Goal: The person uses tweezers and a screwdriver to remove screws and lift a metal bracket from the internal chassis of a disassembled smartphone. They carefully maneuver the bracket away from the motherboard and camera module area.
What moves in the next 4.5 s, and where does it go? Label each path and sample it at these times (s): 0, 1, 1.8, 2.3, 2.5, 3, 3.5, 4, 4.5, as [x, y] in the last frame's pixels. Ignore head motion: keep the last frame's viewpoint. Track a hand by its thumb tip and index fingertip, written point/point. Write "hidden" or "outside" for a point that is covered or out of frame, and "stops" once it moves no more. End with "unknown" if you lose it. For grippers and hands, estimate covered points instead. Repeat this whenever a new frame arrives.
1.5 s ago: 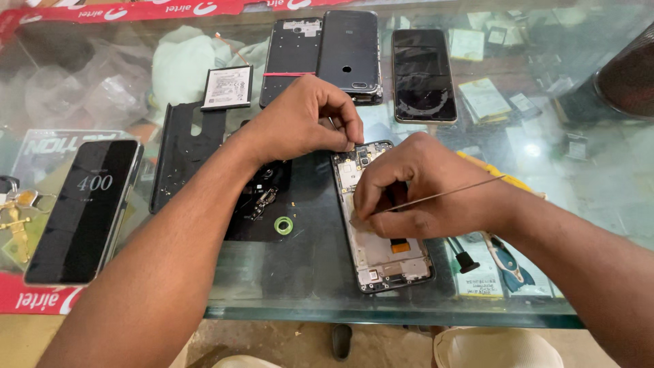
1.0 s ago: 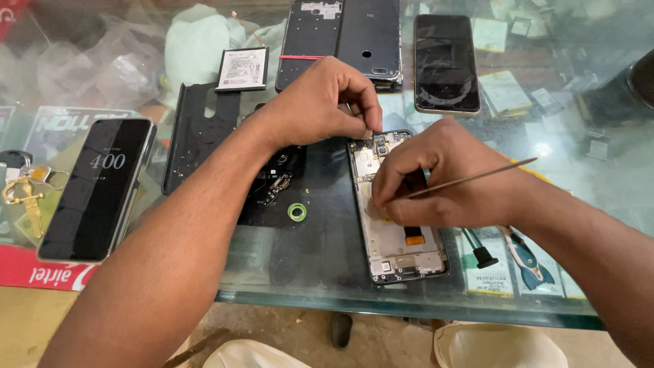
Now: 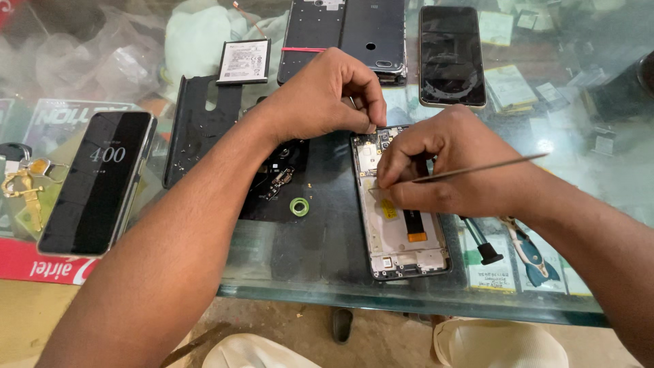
metal tweezers: [462, 172] [457, 184] [461, 190] [459, 185] [464, 175] [462, 187] [457, 182] stops
right hand: [389, 195]/[390, 189] [400, 231]/[392, 228] [401, 237]/[394, 231] [399, 230]/[394, 226] [400, 224]/[395, 220] [399, 235]/[394, 229] [397, 231]/[390, 227] [396, 229]/[391, 224] [397, 225]/[392, 221]

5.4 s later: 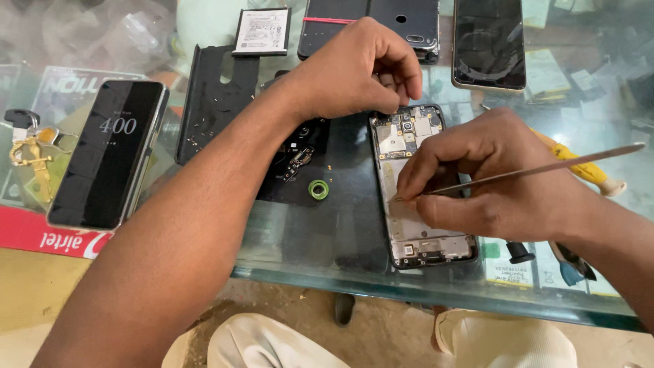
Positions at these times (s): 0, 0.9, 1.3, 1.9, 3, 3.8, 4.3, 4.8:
metal tweezers: [516, 174] [510, 176] [510, 180] [512, 181] [511, 184] [509, 177] [508, 187] [517, 188]
left hand: [399, 106]/[416, 97] [406, 133]/[417, 106] stops
right hand: [423, 206]/[411, 202] [417, 221]/[415, 217] [414, 230]/[418, 226] [422, 234]/[426, 230] [422, 235]/[423, 230] [421, 231]/[423, 229] [420, 242]/[423, 237] [419, 234]/[422, 226]

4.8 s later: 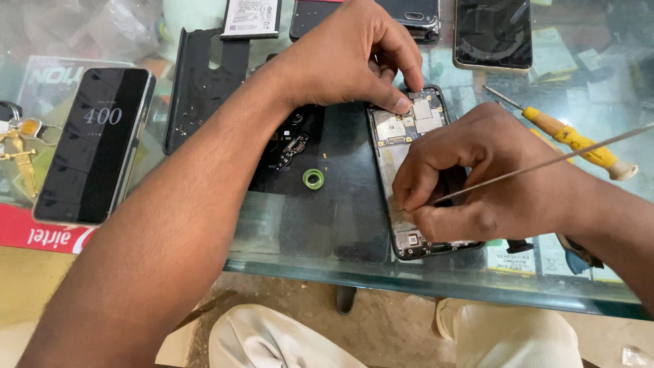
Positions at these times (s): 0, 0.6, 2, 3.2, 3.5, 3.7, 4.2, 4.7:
metal tweezers: [523, 172] [518, 187] [579, 58] [554, 62] [553, 61] [553, 62] [552, 49] [554, 59]
left hand: [406, 115]/[413, 91] [404, 115]/[415, 90] [403, 98]/[416, 88] [402, 103]/[412, 84] [401, 109]/[412, 85] [403, 112]/[415, 85] [403, 111]/[417, 84] [395, 102]/[414, 88]
right hand: [420, 222]/[423, 214] [421, 232]/[424, 224] [478, 60]/[465, 62] [467, 86]/[470, 81] [468, 90]/[465, 83] [462, 92]/[461, 89] [465, 70]/[470, 80] [460, 87]/[461, 86]

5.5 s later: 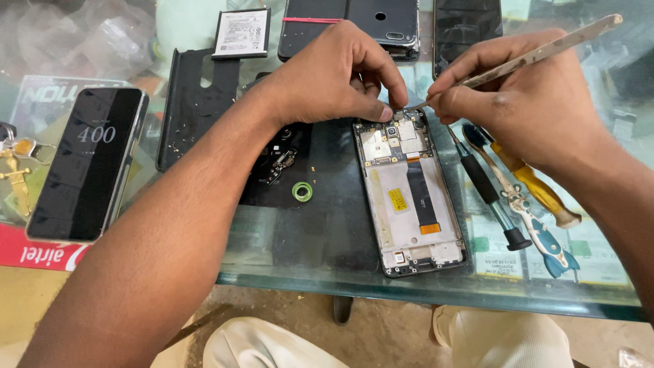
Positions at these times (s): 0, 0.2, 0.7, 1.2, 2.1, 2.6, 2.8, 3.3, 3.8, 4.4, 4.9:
metal tweezers: [513, 65] [511, 66] [505, 65] [517, 47] [507, 78] [498, 80] [497, 80] [494, 81] [489, 82] [482, 82] [479, 84]
disassembled smartphone chassis: [408, 191] [408, 192] [407, 193] [406, 192] [407, 192] [396, 190] stops
left hand: [388, 121]/[400, 104] [389, 120]/[399, 104] [387, 122]/[398, 106] [385, 122]/[397, 106] [384, 135]/[397, 106] [386, 137]/[400, 121] [389, 140]/[400, 127] [393, 150]/[407, 126] stops
right hand: [448, 102]/[443, 95] [444, 100]/[442, 94] [441, 91]/[441, 96] [462, 62]/[454, 67] [448, 127]/[451, 126] [439, 135]/[443, 130] [442, 133]/[443, 130] [443, 132]/[444, 131] [441, 131]/[442, 130] [435, 127]/[435, 126] [436, 126]/[433, 126]

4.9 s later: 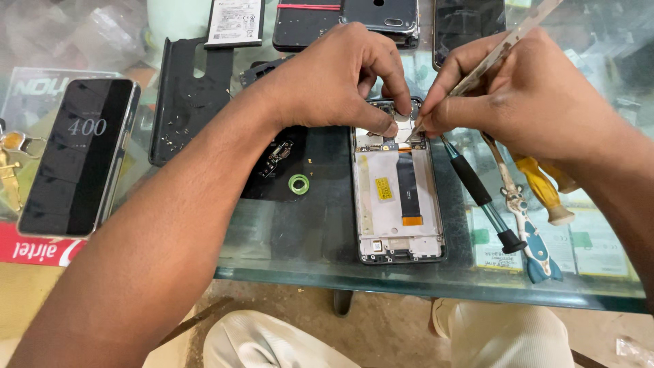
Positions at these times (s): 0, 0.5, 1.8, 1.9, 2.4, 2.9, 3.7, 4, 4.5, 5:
metal tweezers: [482, 68] [475, 68] [479, 65] [479, 65] [470, 66] [482, 61] [472, 72] [469, 73] [476, 55] [506, 91]
disassembled smartphone chassis: [395, 181] [390, 184] [398, 179] [398, 179] [390, 184] [403, 177] [401, 178] [408, 177] stops
right hand: [438, 114]/[434, 114] [436, 114]/[432, 114] [435, 113]/[435, 112] [436, 114]/[435, 113] [438, 111]/[433, 111] [450, 102]/[454, 102] [446, 105]/[447, 105] [434, 101]/[433, 101] [459, 42]/[432, 62] [455, 98]/[452, 102]

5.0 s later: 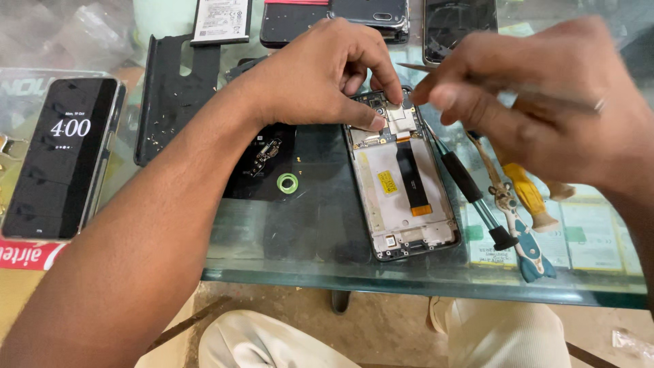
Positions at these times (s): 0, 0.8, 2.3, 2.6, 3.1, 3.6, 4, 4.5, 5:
metal tweezers: [496, 84] [459, 133] [446, 90] [444, 81] [443, 73] [447, 69] [487, 25] [468, 204] [458, 211]
left hand: [378, 135]/[394, 102] [381, 137]/[396, 103] [377, 130]/[391, 99] [375, 129]/[391, 100] [376, 128]/[392, 100] [373, 121]/[393, 99] [380, 111]/[400, 83] [382, 105]/[398, 83] [385, 106]/[401, 84]
right hand: [443, 91]/[442, 95] [439, 169]/[463, 152] [413, 133]/[429, 118] [407, 138]/[432, 112] [409, 133]/[434, 99] [412, 126]/[434, 95] [508, 10]/[487, 37] [446, 208]/[455, 187] [435, 220]/[443, 194]

